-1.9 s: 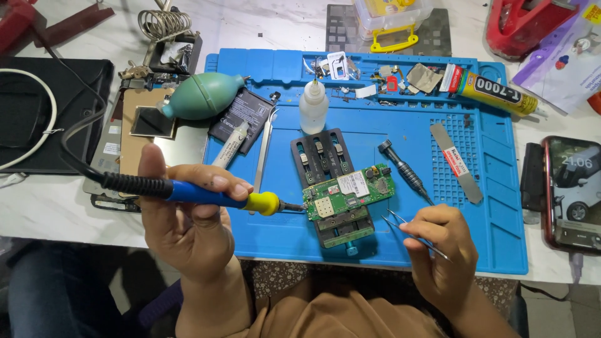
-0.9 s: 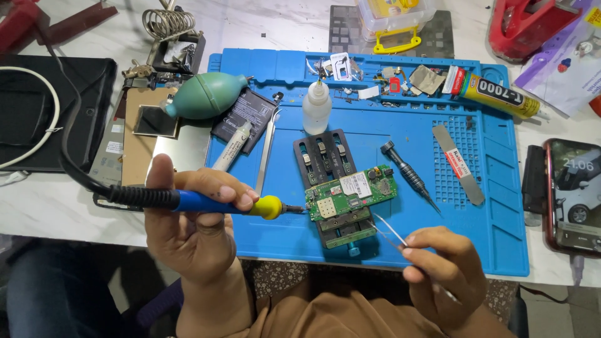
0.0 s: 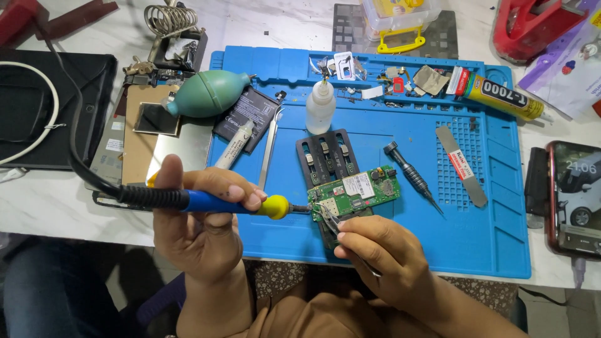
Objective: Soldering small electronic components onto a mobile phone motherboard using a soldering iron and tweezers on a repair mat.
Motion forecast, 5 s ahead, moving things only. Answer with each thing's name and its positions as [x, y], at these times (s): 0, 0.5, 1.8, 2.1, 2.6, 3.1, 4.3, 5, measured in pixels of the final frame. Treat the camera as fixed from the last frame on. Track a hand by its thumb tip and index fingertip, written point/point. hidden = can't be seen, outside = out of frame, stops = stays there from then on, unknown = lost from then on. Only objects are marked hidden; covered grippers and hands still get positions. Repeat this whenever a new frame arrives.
blue and yellow soldering iron: [219, 203] [215, 206] [218, 207] [214, 209] [219, 207] [175, 216] [66, 285] [180, 212]
curved metal tweezers: [345, 239] [343, 239] [347, 244] [347, 244] [347, 245] [411, 163] hidden [385, 159]
flux syringe tube: [236, 146] [236, 146] [236, 146] [236, 146] [236, 146] [236, 146] hidden [372, 219]
left hand: [217, 206]/[166, 162] [214, 213]/[167, 167] [219, 213]/[168, 167] [217, 213]/[162, 169] [220, 212]/[169, 167] [165, 231]/[88, 189] [26, 307]/outside [185, 219]/[150, 189]
right hand: [338, 247]/[339, 238] [336, 248]/[337, 239] [340, 259]/[341, 246] [338, 257]/[341, 246] [339, 256]/[341, 244] [421, 213]/[406, 181] [216, 156]/[191, 154] [388, 229]/[399, 218]

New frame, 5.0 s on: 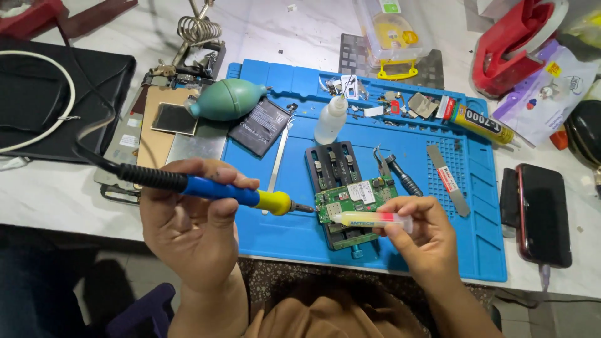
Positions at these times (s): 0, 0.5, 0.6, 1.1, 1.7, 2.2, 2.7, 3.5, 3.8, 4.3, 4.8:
blue and yellow soldering iron: [224, 192] [228, 185] [233, 185] [255, 182] stops
flux syringe tube: [372, 221] [356, 219] [357, 218] [356, 214] [356, 213] [358, 212] [357, 211] [354, 210] [354, 210] stops
left hand: [229, 198]/[198, 170] [232, 189]/[204, 160] [239, 192]/[213, 161] [263, 189]/[238, 160] [262, 188]/[234, 160] [265, 190]/[239, 163] [263, 189]/[236, 162] [259, 193]/[234, 164] [264, 193]/[238, 162] stops
right hand: [390, 227]/[399, 218] [373, 228]/[383, 219] [374, 227]/[384, 218] [372, 221]/[382, 211] [374, 219]/[384, 210] [375, 220]/[384, 209] [374, 218]/[383, 207] [373, 217]/[380, 205] [371, 217]/[380, 203] [375, 216]/[383, 203] [377, 215]/[384, 203]

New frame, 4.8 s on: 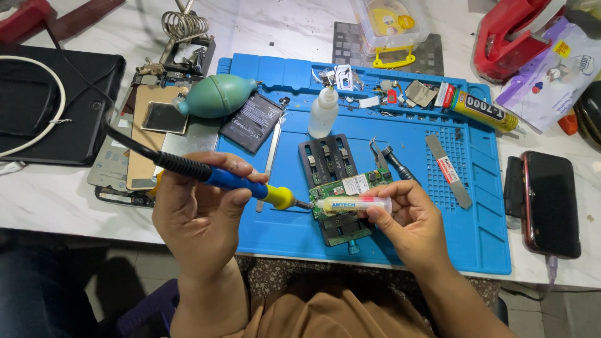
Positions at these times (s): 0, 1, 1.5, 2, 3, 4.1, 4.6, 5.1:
blue and yellow soldering iron: [239, 183] [243, 182] [247, 184] [242, 184] [238, 190] [226, 266] [215, 261] [214, 261]
flux syringe tube: [354, 205] [359, 203] [360, 203] [361, 203] [361, 204] [366, 211] [352, 211] [352, 220]
left hand: [245, 190]/[217, 163] [248, 189]/[221, 159] [246, 191]/[225, 151] [242, 192]/[217, 150] [241, 197]/[217, 161] [216, 287]/[174, 282] [204, 278]/[165, 279] [203, 281]/[164, 280]
right hand: [372, 211]/[380, 197] [376, 209]/[384, 197] [377, 209]/[386, 197] [378, 210]/[386, 198] [379, 210]/[387, 198] [387, 213]/[395, 206] [368, 219]/[380, 206] [361, 231]/[375, 211]

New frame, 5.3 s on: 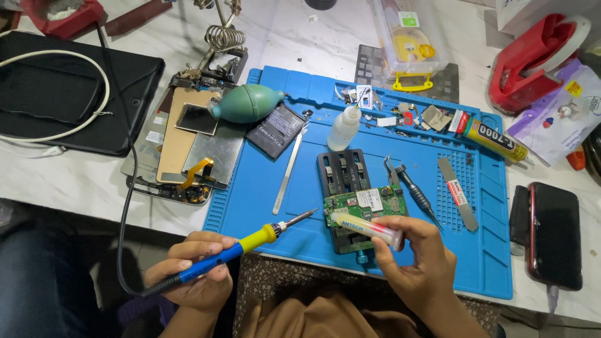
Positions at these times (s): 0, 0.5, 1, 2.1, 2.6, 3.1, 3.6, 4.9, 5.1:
blue and yellow soldering iron: [232, 252] [234, 253] [236, 254] [226, 257] [239, 259] [242, 257] [244, 252] [246, 248] [247, 247]
flux syringe tube: [368, 229] [363, 226] [382, 224] [371, 216] [425, 223] [439, 168] stops
left hand: [222, 267]/[185, 263] [225, 269]/[186, 266] [225, 272]/[189, 266] [214, 273]/[174, 272] [227, 275]/[188, 269] [225, 268]/[189, 265] [228, 264]/[195, 263] [230, 258]/[200, 260] [228, 261]/[201, 258]
right hand: [376, 239]/[390, 219] [370, 239]/[386, 216] [404, 225]/[413, 205] [382, 215]/[399, 202] [451, 216]/[445, 212] [441, 183]/[455, 189] [440, 209]/[445, 214] [434, 209]/[438, 213] [432, 211]/[437, 215]

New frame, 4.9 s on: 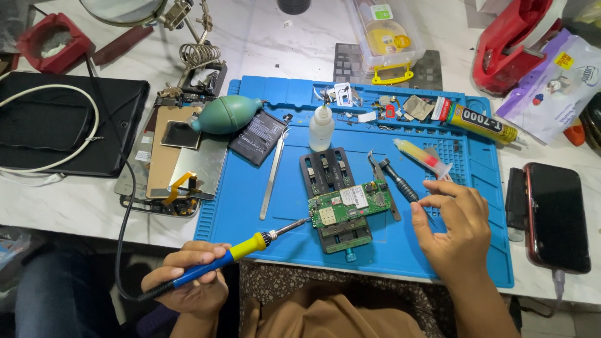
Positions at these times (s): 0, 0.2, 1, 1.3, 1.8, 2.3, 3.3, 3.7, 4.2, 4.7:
curved metal tweezers: [382, 184] [382, 184] [395, 198] [414, 222] [409, 211] [426, 205] [394, 245] [358, 241] stops
left hand: [210, 267]/[181, 271] [209, 270]/[181, 270] [213, 274]/[185, 268] [210, 274]/[187, 265] [205, 275]/[195, 263] [218, 269]/[197, 254] [211, 277]/[190, 267] [211, 276]/[190, 269] [217, 272]/[195, 266] [215, 271]/[194, 266]
right hand: [416, 202]/[421, 206] [415, 204]/[419, 207] [407, 224]/[406, 218] [441, 249]/[436, 240] [404, 235]/[412, 216] [427, 217]/[436, 221] [375, 245]/[381, 239] [337, 237]/[345, 231] stops

